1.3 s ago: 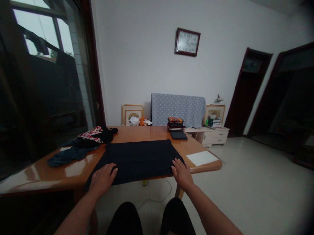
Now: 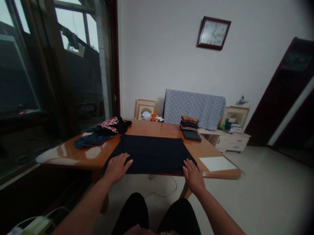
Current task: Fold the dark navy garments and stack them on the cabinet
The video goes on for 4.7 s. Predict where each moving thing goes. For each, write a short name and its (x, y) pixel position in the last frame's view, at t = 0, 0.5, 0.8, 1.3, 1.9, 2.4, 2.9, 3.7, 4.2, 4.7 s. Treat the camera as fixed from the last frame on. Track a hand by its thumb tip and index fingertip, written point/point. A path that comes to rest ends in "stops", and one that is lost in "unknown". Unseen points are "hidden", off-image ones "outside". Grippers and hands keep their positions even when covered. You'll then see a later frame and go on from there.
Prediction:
left hand: (131, 162)/(130, 156) (132, 162)/(130, 156) (132, 163)/(130, 156) (136, 163)/(134, 163) (132, 137)/(134, 136) (128, 139)/(131, 133) (128, 138)/(128, 136) (120, 144)/(121, 143) (119, 153)/(120, 152) (120, 153)/(120, 151)
right hand: (185, 169)/(185, 162) (185, 169)/(185, 162) (185, 169)/(185, 162) (181, 166)/(179, 166) (181, 144)/(179, 142) (178, 142)/(176, 137) (178, 142)/(177, 139) (187, 150)/(185, 148) (189, 158)/(186, 155) (189, 158)/(186, 154)

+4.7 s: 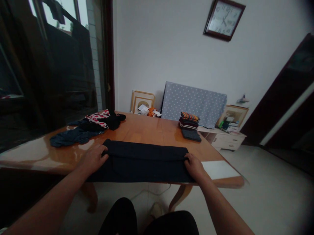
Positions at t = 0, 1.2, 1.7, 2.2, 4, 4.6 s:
dark navy garment: (145, 162) (150, 164) (150, 163) (147, 165) (154, 156) (153, 154)
left hand: (107, 155)/(107, 151) (111, 144)/(110, 147) (103, 146)/(106, 144) (94, 159)/(97, 159) (112, 137)/(111, 136) (112, 157)/(115, 155)
right hand: (188, 162)/(185, 157) (186, 157)/(185, 157) (190, 159)/(187, 156) (199, 174)/(195, 171) (190, 147)/(191, 145) (174, 164)/(171, 161)

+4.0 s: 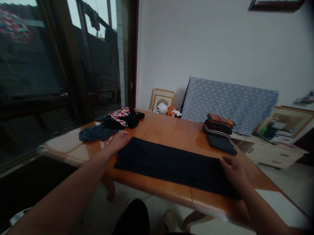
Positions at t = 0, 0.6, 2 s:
left hand: (129, 137)/(129, 135) (127, 160)/(131, 158) (123, 169)/(126, 168)
right hand: (222, 161)/(222, 158) (200, 184)/(195, 178) (191, 187)/(187, 184)

